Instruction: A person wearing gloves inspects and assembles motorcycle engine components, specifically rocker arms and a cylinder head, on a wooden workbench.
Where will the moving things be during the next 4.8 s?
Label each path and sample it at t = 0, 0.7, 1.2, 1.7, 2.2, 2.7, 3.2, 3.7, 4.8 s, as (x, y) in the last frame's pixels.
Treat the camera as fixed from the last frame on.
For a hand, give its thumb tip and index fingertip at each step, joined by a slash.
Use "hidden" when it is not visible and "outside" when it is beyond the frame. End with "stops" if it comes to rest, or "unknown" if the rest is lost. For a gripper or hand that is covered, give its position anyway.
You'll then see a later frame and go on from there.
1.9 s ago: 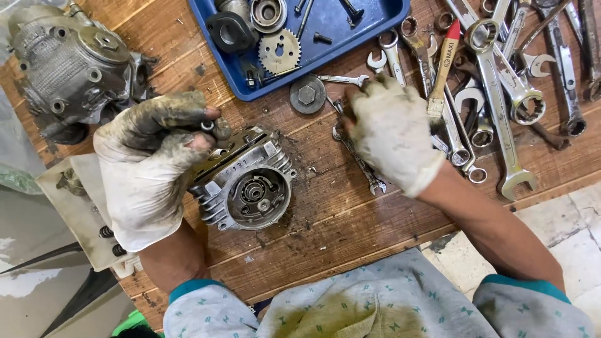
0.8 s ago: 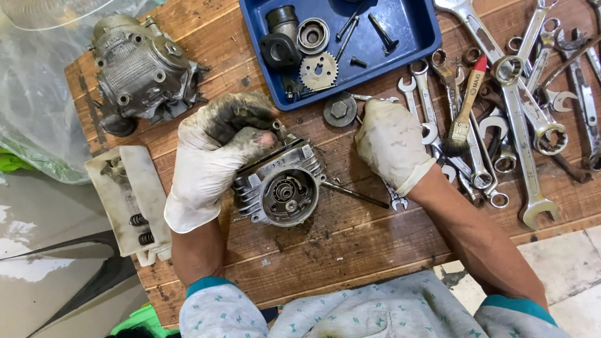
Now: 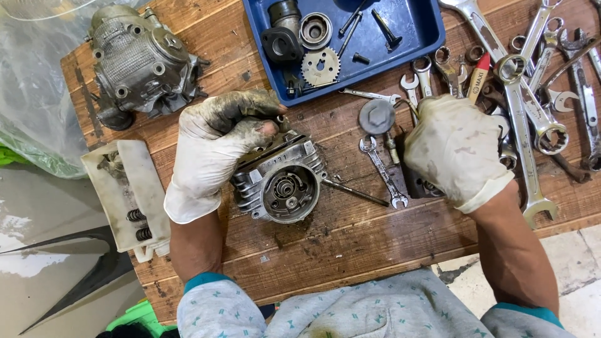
short black socket bolt: (281, 119) (281, 124) (260, 150) (268, 148) (270, 148) (268, 155) hidden hidden hidden
L-shaped hex key: (406, 104) (391, 132) (302, 149) (299, 148) (298, 149) (297, 127) (296, 131) (322, 103) (424, 119)
left hand: (279, 125)/(277, 113) (278, 135)/(273, 115) (259, 158)/(254, 143) (265, 155)/(262, 141) (263, 150)/(262, 137) (265, 175)/(257, 142) (282, 189)/(268, 144) (261, 152)/(253, 130) outside
right hand: (429, 121)/(441, 131) (408, 144)/(403, 133) (322, 153)/(316, 139) (316, 153)/(311, 135) (318, 155)/(309, 136) (310, 151)/(303, 132) (308, 149)/(300, 143) (332, 128)/(328, 123) (435, 132)/(436, 117)

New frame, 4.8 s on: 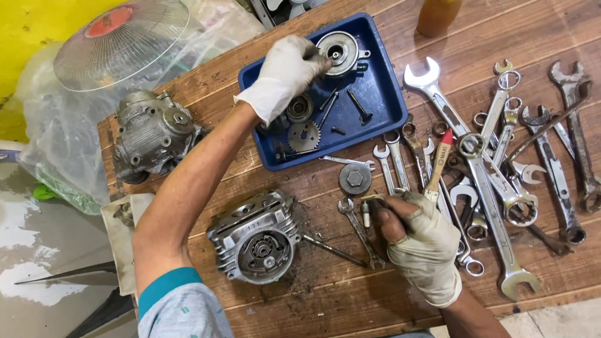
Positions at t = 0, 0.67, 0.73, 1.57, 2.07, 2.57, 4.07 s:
short black socket bolt: (337, 131) (337, 131) (337, 131) hidden hidden (235, 168) (225, 201)
L-shaped hex key: (377, 198) (410, 196) (415, 195) (408, 189) (398, 182) (338, 169) (249, 207)
left hand: (332, 63)/(322, 65) (325, 94)/(328, 100) (326, 104)/(328, 109) (332, 118)/(330, 126) (334, 122)/(351, 100) (222, 169)/(225, 145) (215, 201)/(217, 184)
right hand: (389, 210)/(387, 198) (409, 202)/(414, 197) (412, 201)/(417, 198) (408, 199)/(409, 195) (398, 192)/(401, 187) (348, 190)/(353, 156) (265, 212)/(258, 202)

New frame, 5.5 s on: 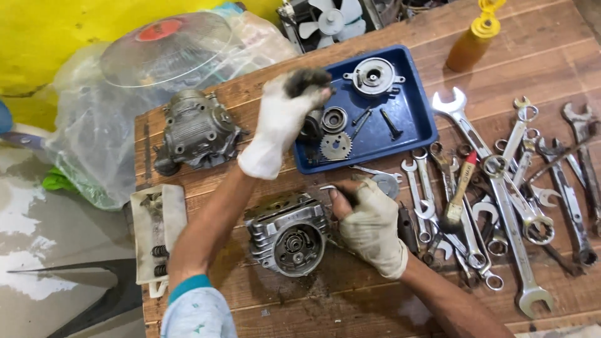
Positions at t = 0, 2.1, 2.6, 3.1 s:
L-shaped hex key: (331, 188) (342, 196) (341, 197) (336, 200)
right hand: (337, 191)/(337, 186) (349, 198)/(348, 195) (353, 203)/(354, 199) (351, 206)/(348, 193)

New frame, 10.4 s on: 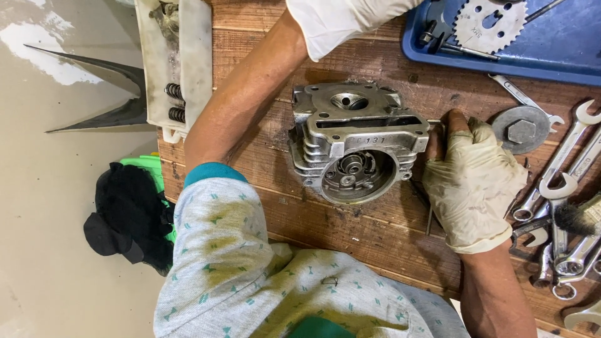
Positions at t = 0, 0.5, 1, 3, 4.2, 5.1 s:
right hand: (436, 131)/(451, 116) (435, 132)/(452, 119) (439, 139)/(459, 119) (448, 144)/(470, 116) (441, 144)/(470, 112) (436, 151)/(458, 116)

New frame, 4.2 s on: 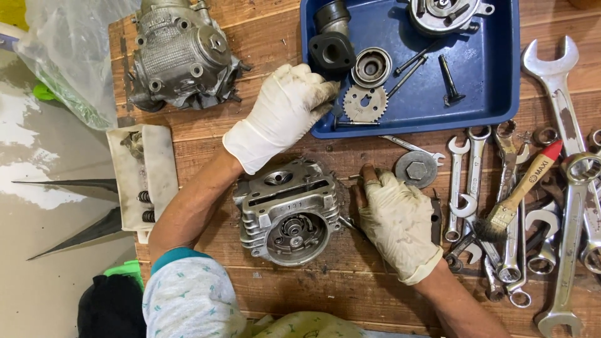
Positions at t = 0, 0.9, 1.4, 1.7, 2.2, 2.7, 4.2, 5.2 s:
finned cylinder head: (288, 212) (288, 212) (288, 212) (288, 212) (288, 212) (288, 212) (281, 222) (278, 221)
silver cam sprocket: (365, 102) (365, 102) (368, 103) (377, 87) (370, 90) (361, 91) stops
long thin steel bolt: (358, 124) (358, 124) hidden hidden hidden (345, 106) (329, 122) (329, 122)
left hand: (329, 105)/(334, 89) (346, 117)/(338, 90) (355, 113)/(344, 109) (370, 96)/(357, 95) (357, 98)/(363, 96) (324, 133)/(336, 110) (270, 278)/(228, 195) (249, 235)/(236, 192)
right hand: (359, 190)/(368, 163) (361, 196)/(366, 167) (369, 194)/(372, 167) (365, 190)/(371, 165) (366, 187)/(372, 165) (355, 185)/(363, 170) (302, 244)/(283, 228) (291, 237)/(281, 227)

